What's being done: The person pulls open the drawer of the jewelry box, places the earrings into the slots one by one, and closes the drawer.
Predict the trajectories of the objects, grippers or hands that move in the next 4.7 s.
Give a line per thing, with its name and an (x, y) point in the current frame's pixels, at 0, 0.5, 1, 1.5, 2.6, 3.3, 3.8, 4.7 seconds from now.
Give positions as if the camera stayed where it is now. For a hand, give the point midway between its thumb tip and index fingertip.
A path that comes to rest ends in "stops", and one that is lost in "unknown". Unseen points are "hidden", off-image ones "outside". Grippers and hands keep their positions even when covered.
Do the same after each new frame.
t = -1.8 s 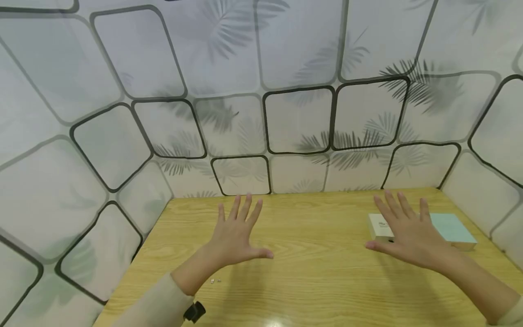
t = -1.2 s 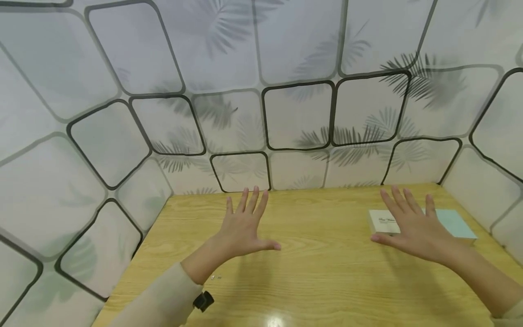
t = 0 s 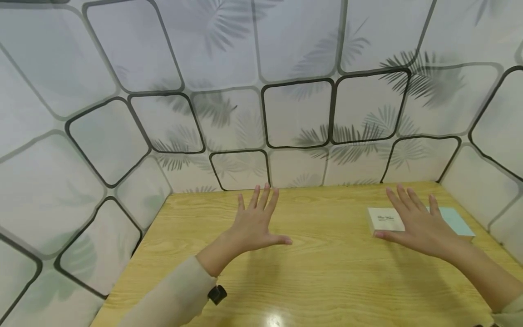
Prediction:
left hand: (285, 213) (289, 212) (292, 212) (299, 209) unknown

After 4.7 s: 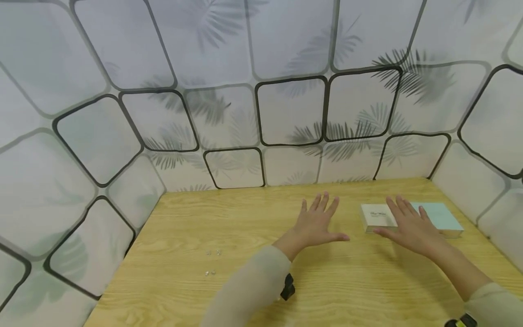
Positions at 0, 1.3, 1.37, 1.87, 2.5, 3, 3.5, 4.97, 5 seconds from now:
white jewelry box with sliding drawer: (378, 217) (378, 217) (378, 217) (378, 217) (378, 217) (377, 216) (379, 218) (370, 227) (370, 227)
left hand: (343, 217) (362, 216) (362, 217) (361, 217) (366, 219) (362, 216) (365, 218) (359, 224) (358, 224)
right hand: (380, 212) (385, 211) (387, 210) (392, 212) (392, 212) (390, 214) (391, 216) (381, 225) (381, 224)

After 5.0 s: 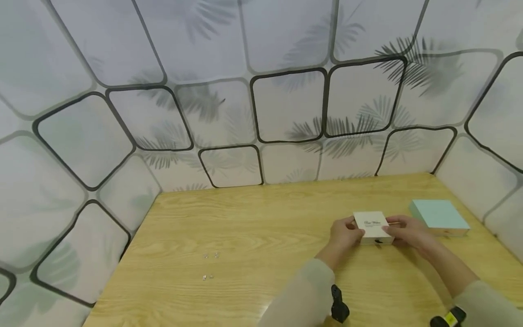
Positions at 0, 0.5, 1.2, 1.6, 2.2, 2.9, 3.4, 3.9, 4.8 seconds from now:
white jewelry box with sliding drawer: (373, 227) (366, 228) (356, 232) (349, 233) (341, 236) (333, 239) (327, 238) (318, 241) (316, 255)
left hand: (360, 224) (355, 226) (345, 230) (338, 231) (330, 235) (320, 237) (314, 238) (304, 240) (302, 253)
right hand: (384, 224) (377, 225) (367, 228) (360, 230) (351, 233) (344, 235) (338, 235) (328, 238) (328, 250)

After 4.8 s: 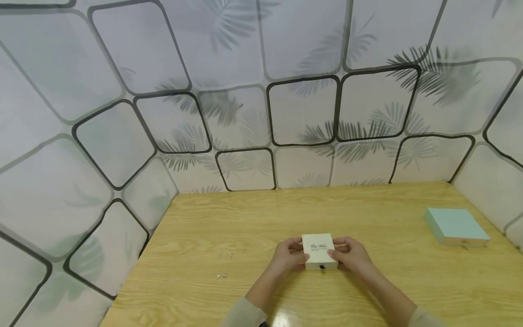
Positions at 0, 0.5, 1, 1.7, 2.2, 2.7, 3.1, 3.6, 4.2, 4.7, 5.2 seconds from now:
white jewelry box with sliding drawer: (319, 251) (312, 249) (311, 251) stops
right hand: (330, 248) (323, 246) (321, 249) (321, 254) (320, 255) (321, 254) (320, 254) (323, 260) (327, 275) (316, 276) (307, 275)

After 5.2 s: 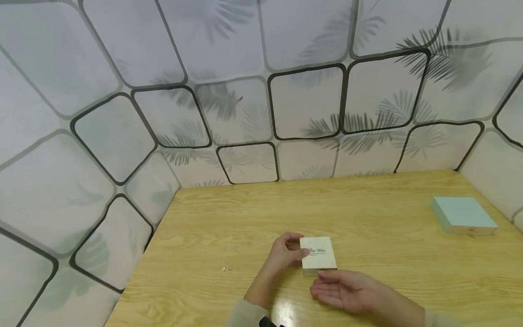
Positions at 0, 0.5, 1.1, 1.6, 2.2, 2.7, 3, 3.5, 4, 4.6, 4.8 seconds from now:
right hand: (317, 277) (315, 275) (316, 278) (315, 279) (316, 282) (316, 285) (317, 286) (317, 288) (317, 292) (318, 297) (318, 301)

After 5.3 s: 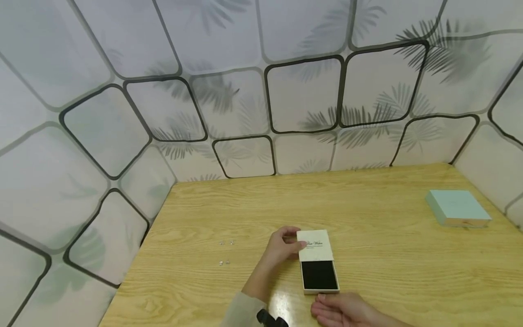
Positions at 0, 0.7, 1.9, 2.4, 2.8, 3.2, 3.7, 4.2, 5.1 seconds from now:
left hand: (303, 237) (303, 237) (303, 236) (303, 237) (302, 236) (303, 236) (302, 234) (290, 240) (242, 251)
right hand: (316, 300) (316, 303) (348, 288) (341, 249) (327, 228) (319, 232) stops

